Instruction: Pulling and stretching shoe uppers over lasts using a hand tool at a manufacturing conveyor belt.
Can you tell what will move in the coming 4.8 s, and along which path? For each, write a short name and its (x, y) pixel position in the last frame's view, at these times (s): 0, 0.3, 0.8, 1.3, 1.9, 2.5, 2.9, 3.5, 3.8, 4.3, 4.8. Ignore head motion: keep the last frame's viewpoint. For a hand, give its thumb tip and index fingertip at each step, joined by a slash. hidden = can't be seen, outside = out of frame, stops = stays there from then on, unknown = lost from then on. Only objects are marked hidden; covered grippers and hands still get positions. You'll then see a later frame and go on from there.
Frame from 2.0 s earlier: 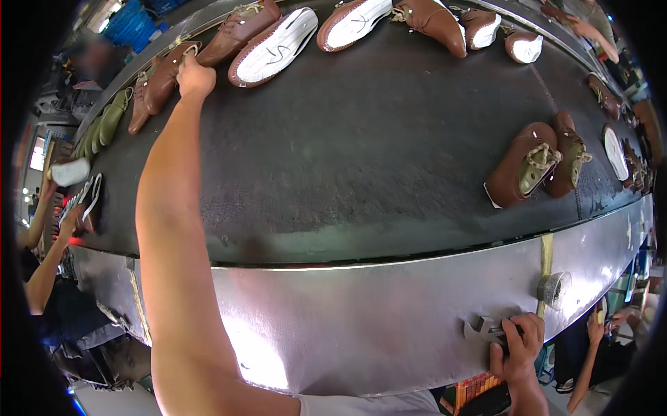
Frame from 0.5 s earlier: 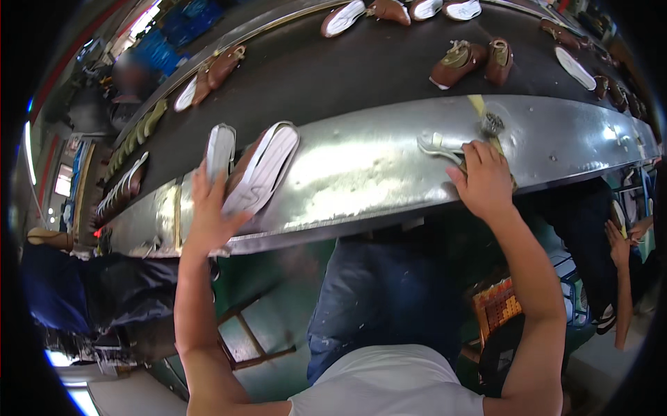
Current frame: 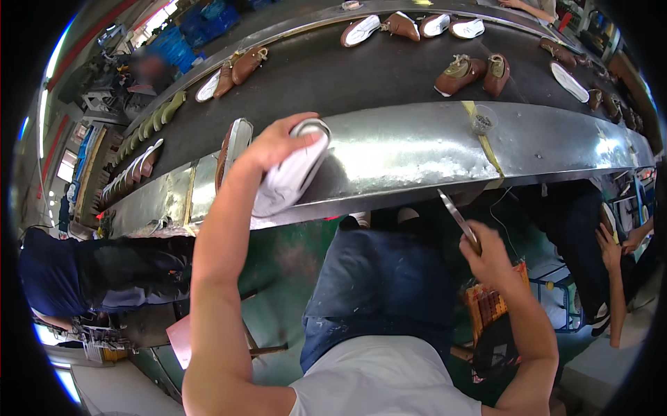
brown leather shoe on a last with white insole: (292, 170) (378, 272) (388, 283) (386, 280) (387, 278) (389, 274) (392, 278) (407, 278) (401, 271) stops
metal lasting pliers: (462, 223) (431, 271) (415, 279) (407, 269) (402, 272) (421, 256) (420, 265) (417, 298) (411, 298) (420, 273) (429, 267)
left hand: (320, 139)/(314, 119) (380, 265)/(371, 222) (384, 262)/(383, 235) (379, 252)/(384, 234) (382, 247)/(386, 231) (378, 275)/(380, 247) (376, 295)/(386, 261) (384, 293)/(389, 273) (370, 272)/(378, 266) (385, 282)/(381, 262) (397, 291)/(405, 267)
right hand: (464, 244)/(466, 224) (432, 296)/(430, 288) (423, 297)/(415, 297) (408, 283)/(410, 276) (414, 294)/(418, 284) (399, 284)/(419, 273) (413, 288)/(418, 281) (436, 305)/(430, 289) (425, 308)/(422, 297) (434, 283)/(432, 268) (425, 273)/(433, 273)

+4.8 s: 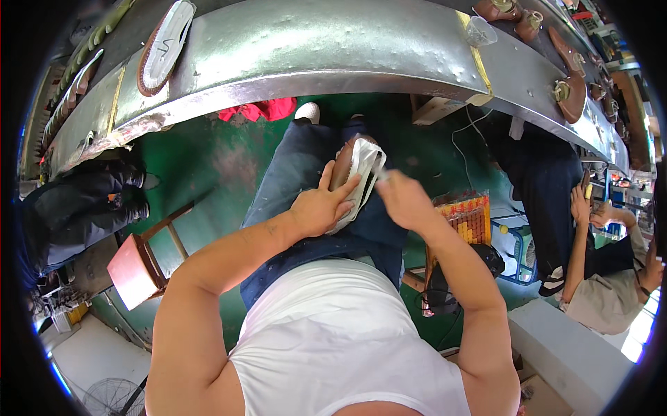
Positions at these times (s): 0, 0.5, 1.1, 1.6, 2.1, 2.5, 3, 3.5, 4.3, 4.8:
brown leather shoe on a last with white insole: (354, 180) (345, 180) (335, 194) (343, 198) (342, 195) (345, 194) (344, 197) (343, 196) (348, 193) outside
metal lasting pliers: (384, 179) (379, 191) (380, 209) (367, 198) (369, 192) (380, 206) (360, 187) (352, 225) (360, 217) (378, 203)
left hand: (344, 203)/(355, 175) (325, 222)/(317, 172) (317, 193)/(318, 188) (317, 178)/(337, 174) (338, 182)/(336, 163) (343, 188)/(351, 163) (347, 194)/(336, 171) (349, 188)/(348, 173) (339, 224)/(326, 183) outside
right hand: (379, 184)/(387, 186) (381, 204)/(385, 209) (387, 233)/(390, 228) (376, 217)/(387, 216) (370, 211)/(379, 211) (382, 216)/(378, 228) (368, 195)/(377, 201) (367, 238)/(371, 222) (368, 228)/(375, 230) (382, 207)/(379, 220)

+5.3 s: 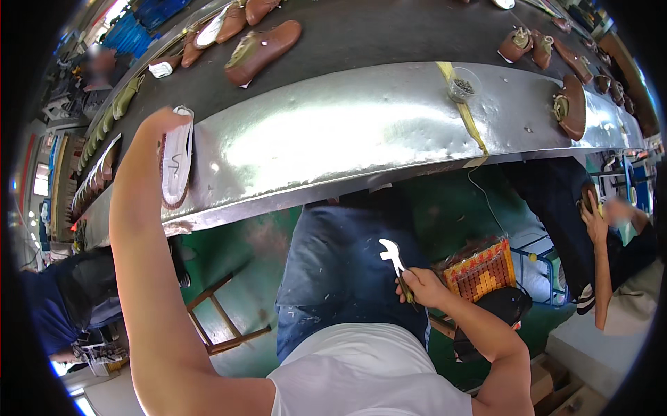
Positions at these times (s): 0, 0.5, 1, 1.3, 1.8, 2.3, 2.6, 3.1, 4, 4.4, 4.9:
brown leather shoe on a last with white insole: (176, 158) (330, 269) (355, 274) (359, 271) (355, 266) (357, 265) (356, 264) (357, 264) (357, 264) (358, 266) (363, 270)
metal lasting pliers: (399, 269) (409, 267) (386, 282) (383, 275) (374, 251) (376, 253) (375, 247) (379, 252) (395, 257) (382, 228) (371, 221)
left hand: (179, 109)/(170, 104) (321, 267)/(303, 214) (344, 255)/(346, 224) (349, 248)/(351, 221) (342, 235)/(342, 216) (339, 232)/(341, 211) (339, 234)/(343, 211) (351, 238)/(347, 213) (351, 226)/(353, 212) (351, 239)/(349, 213) (354, 274)/(345, 238)
right hand: (404, 273)/(398, 284) (402, 285)/(402, 281) (387, 304)/(382, 297) (386, 295)/(379, 291) (374, 268)/(381, 263) (380, 274)/(385, 275) (376, 264)/(384, 265) (384, 269)/(394, 268) (399, 270)/(406, 271) (377, 252)/(385, 238) (369, 255)/(378, 229)

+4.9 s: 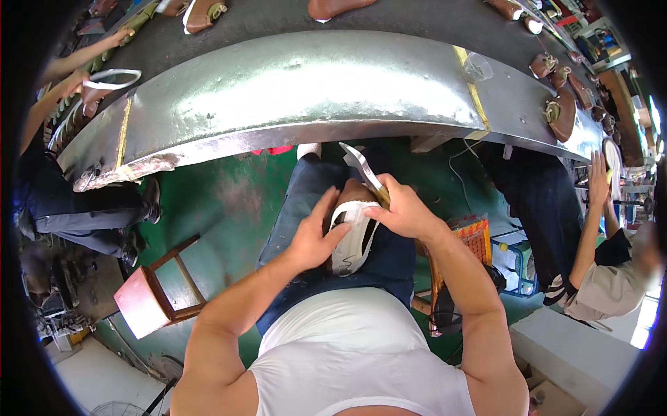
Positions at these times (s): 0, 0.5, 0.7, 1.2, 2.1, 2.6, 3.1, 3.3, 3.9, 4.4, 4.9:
brown leather shoe on a last with white insole: (352, 229) (351, 228) (351, 224) (360, 226) (355, 222) (354, 222) (356, 220) (336, 223) (333, 222) (345, 233) (366, 233)
metal lasting pliers: (370, 177) (383, 208) (401, 222) (374, 249) (380, 229) (384, 194) (422, 215) (407, 221) (372, 220) (399, 189) (403, 184)
left hand: (347, 231)/(340, 193) (334, 239)/(349, 207) (343, 246)/(348, 213) (351, 258)/(343, 210) (336, 214)/(337, 201) (357, 230)/(358, 199) (344, 240)/(339, 198) (318, 243)/(317, 201) (317, 232)/(322, 199) (304, 246)/(328, 221) (363, 237)/(359, 202)
right hand: (366, 210)/(374, 187) (371, 239)/(375, 224) (396, 245)/(402, 241) (394, 262)/(390, 249) (388, 242)/(392, 231) (388, 213)/(393, 212) (425, 238)/(423, 223) (421, 235)/(420, 213) (370, 222)/(362, 231) (387, 214)/(402, 206) (401, 203)/(413, 191)

